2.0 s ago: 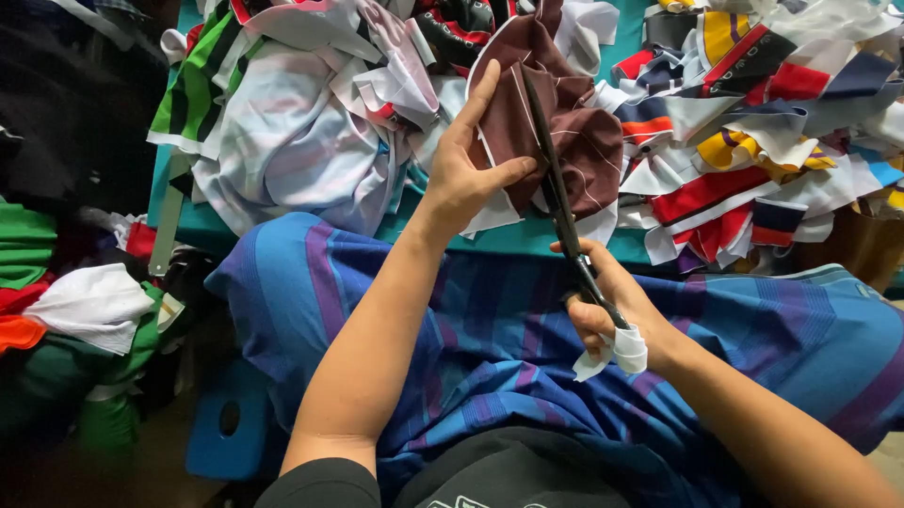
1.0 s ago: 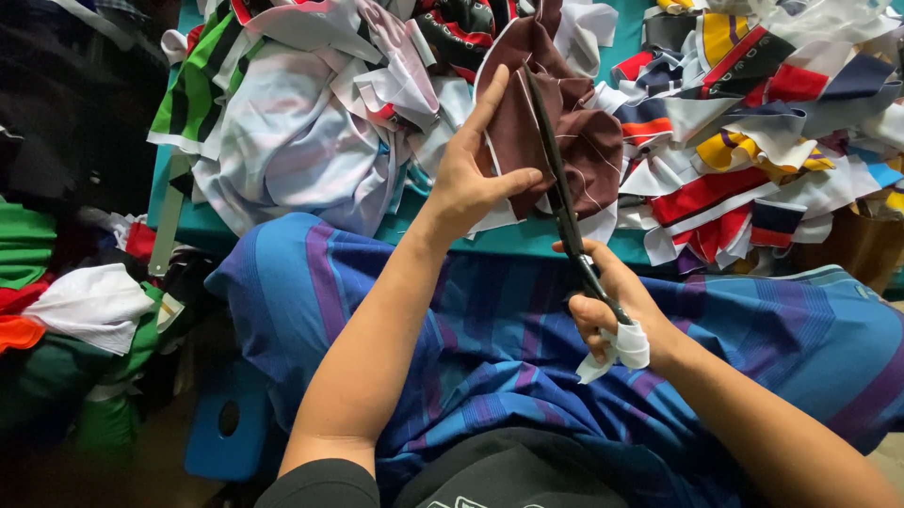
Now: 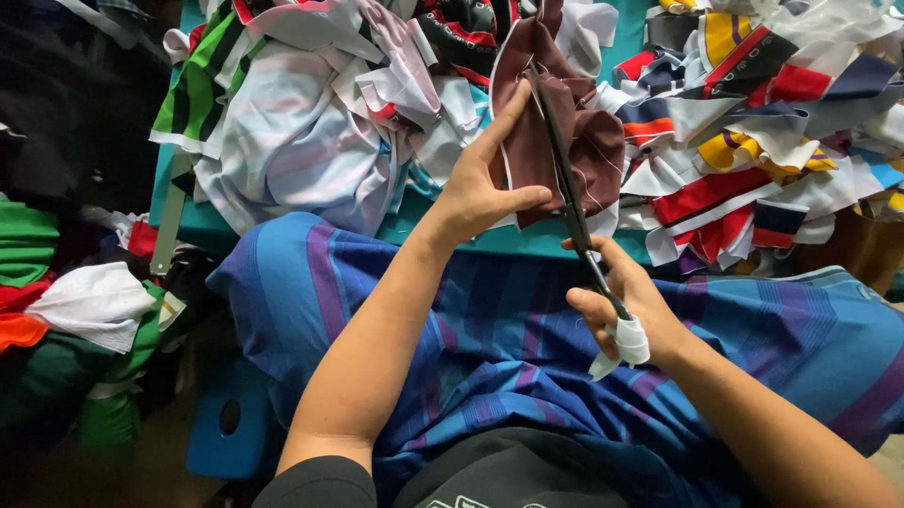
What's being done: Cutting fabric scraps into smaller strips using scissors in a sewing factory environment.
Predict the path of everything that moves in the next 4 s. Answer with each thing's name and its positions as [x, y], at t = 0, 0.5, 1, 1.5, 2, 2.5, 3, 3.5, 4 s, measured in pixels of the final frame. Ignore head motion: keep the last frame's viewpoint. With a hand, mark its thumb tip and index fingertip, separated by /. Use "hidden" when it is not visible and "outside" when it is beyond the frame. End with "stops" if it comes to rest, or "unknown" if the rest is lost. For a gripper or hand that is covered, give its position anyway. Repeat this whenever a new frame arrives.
large black-handled tailor's scissors: [578, 230] [579, 228] [581, 228] [576, 229] [577, 230] [587, 222] [708, 149] [634, 128] [627, 130]
left hand: [554, 193]/[525, 86] [549, 196]/[522, 89] [543, 194]/[511, 84] [552, 203]/[526, 91] [555, 204]/[520, 93] [523, 186]/[501, 93] [520, 158]/[508, 124] [536, 154]/[516, 131] [545, 138]/[539, 104]
right hand: [568, 295]/[564, 248] [573, 297]/[567, 248] [576, 297]/[568, 251] [565, 304]/[560, 250] [565, 294]/[560, 257] [587, 298]/[591, 236] [668, 217]/[721, 154] [621, 189]/[636, 147] [593, 217]/[587, 210]

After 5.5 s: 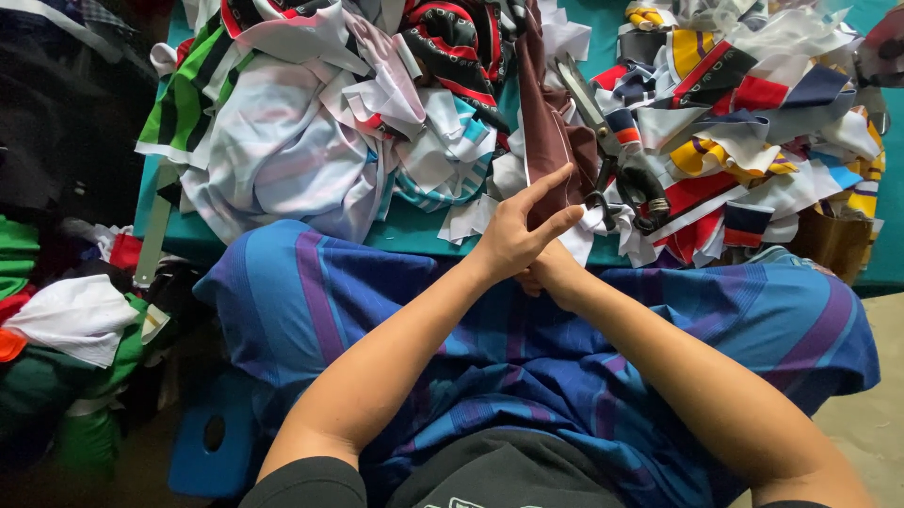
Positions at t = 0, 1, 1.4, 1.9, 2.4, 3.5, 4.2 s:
left hand: [582, 210]/[576, 159] [577, 212]/[572, 152] [565, 197]/[575, 163] [552, 178]/[574, 173] [557, 193]/[548, 165] [552, 186]/[548, 169] [544, 168]/[546, 141]
right hand: [507, 235]/[504, 260] [503, 251]/[503, 259] [496, 261]/[500, 279] [495, 274]/[490, 281] [582, 224]/[596, 208] [628, 304]/[655, 254] [505, 260]/[510, 251]

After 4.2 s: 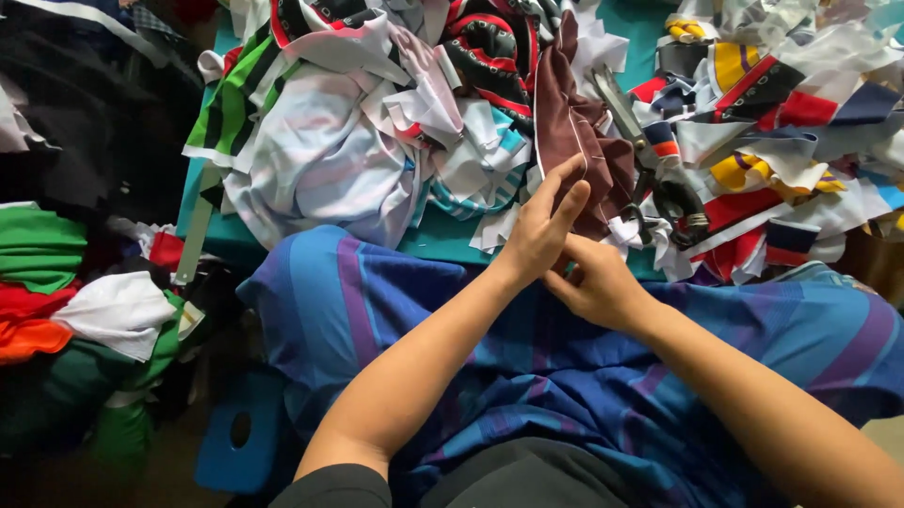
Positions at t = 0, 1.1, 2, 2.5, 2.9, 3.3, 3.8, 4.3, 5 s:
maroon fabric piece with white pinstripes: [576, 144] [596, 145] [589, 161] [573, 183] [562, 186] [561, 186] [566, 178] [564, 183] [583, 156]
left hand: [585, 181]/[584, 153] [608, 245]/[600, 186] [422, 259]/[389, 243] [555, 181]/[531, 194] [537, 179]/[531, 171] [553, 149]/[543, 182] [514, 134]/[533, 153] [557, 166]/[547, 159] [587, 173]/[607, 170]
right hand: [538, 270]/[542, 261] [593, 208]/[588, 191] [579, 211]/[569, 199] [554, 272]/[539, 257] [668, 309]/[668, 243] [657, 220]/[642, 192] [506, 246]/[509, 228] [589, 241]/[574, 210] [543, 229]/[542, 215]

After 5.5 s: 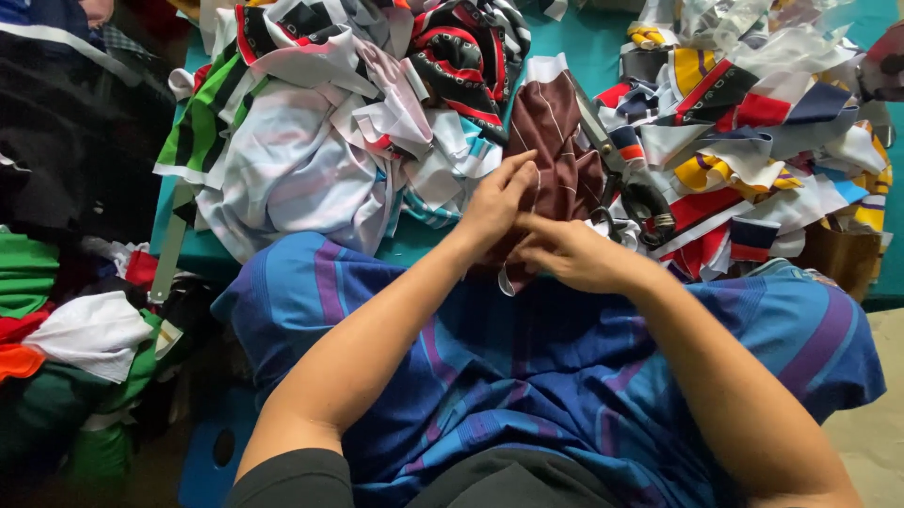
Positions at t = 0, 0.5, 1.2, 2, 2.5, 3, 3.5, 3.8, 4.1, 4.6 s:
maroon fabric piece with white pinstripes: [552, 169] [553, 167] [550, 174] [553, 191] [551, 183] [548, 185] [543, 190] [534, 190] [525, 188] [544, 163]
left hand: [532, 167]/[544, 157] [577, 261]/[568, 168] [531, 179]/[535, 188] [540, 194]/[524, 205] [521, 152]/[535, 157] [508, 176]/[512, 173] [492, 164]/[499, 157] [485, 141]/[496, 107] [488, 160]/[491, 161] [453, 101]/[474, 95]
right hand: [524, 255]/[507, 225] [559, 226]/[537, 213] [530, 208]/[545, 176] [575, 247]/[576, 228] [495, 257]/[493, 245] [516, 237]/[518, 234] [629, 210]/[593, 178] [573, 241]/[573, 179] [550, 225]/[552, 201] [625, 139]/[607, 129]

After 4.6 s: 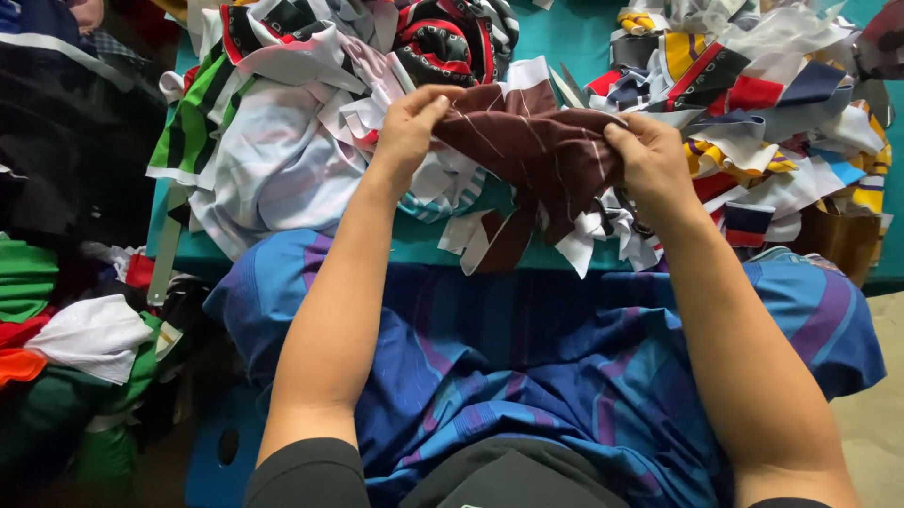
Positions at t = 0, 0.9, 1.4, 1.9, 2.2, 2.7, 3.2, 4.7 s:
large black-handled tailor's scissors: [582, 110] [582, 110] [582, 110] [582, 110] [610, 141] [612, 134] [602, 112] [458, 219]
maroon fabric piece with white pinstripes: [531, 152] [530, 140] [527, 143] [517, 152] stops
left hand: [438, 92]/[460, 85] [514, 162]/[510, 146] [541, 188]/[539, 187] [496, 185]/[515, 158] [496, 194]/[519, 181] [481, 210]/[509, 203] [484, 153]/[499, 165] [456, 140]/[489, 162]
right hand: [612, 125]/[595, 116] [542, 187]/[542, 182] [556, 174]/[547, 162] [578, 182]/[583, 144] [607, 194]/[636, 173] [639, 181]/[650, 159] [589, 170]/[598, 152] [468, 275]/[480, 234]

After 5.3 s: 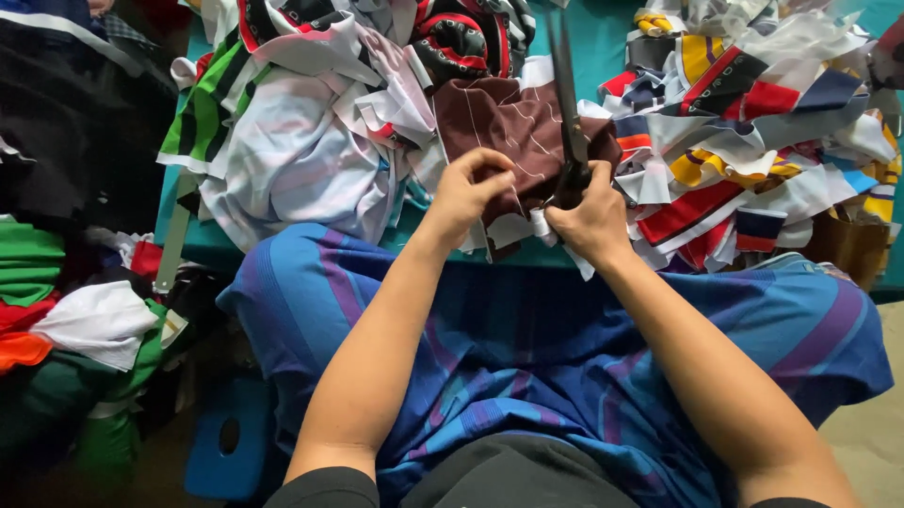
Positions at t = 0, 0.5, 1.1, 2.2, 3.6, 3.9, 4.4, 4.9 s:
large black-handled tailor's scissors: [572, 134] [587, 122] [588, 123] [486, 214] [557, 218] [560, 216] [575, 198] [698, 168]
left hand: [517, 180]/[518, 165] [529, 237]/[541, 214] [489, 159]/[506, 147] [341, 113]/[426, 89] [448, 105]/[484, 123] [451, 105]/[483, 126] [430, 102]/[478, 127] [473, 159]/[477, 134]
right hand: [545, 206]/[579, 169] [570, 186]/[593, 153] [553, 166]/[568, 153] [504, 284]/[519, 231] [625, 244]/[602, 211] [630, 240]/[608, 207] [644, 243]/[623, 193] [660, 217]/[693, 188]

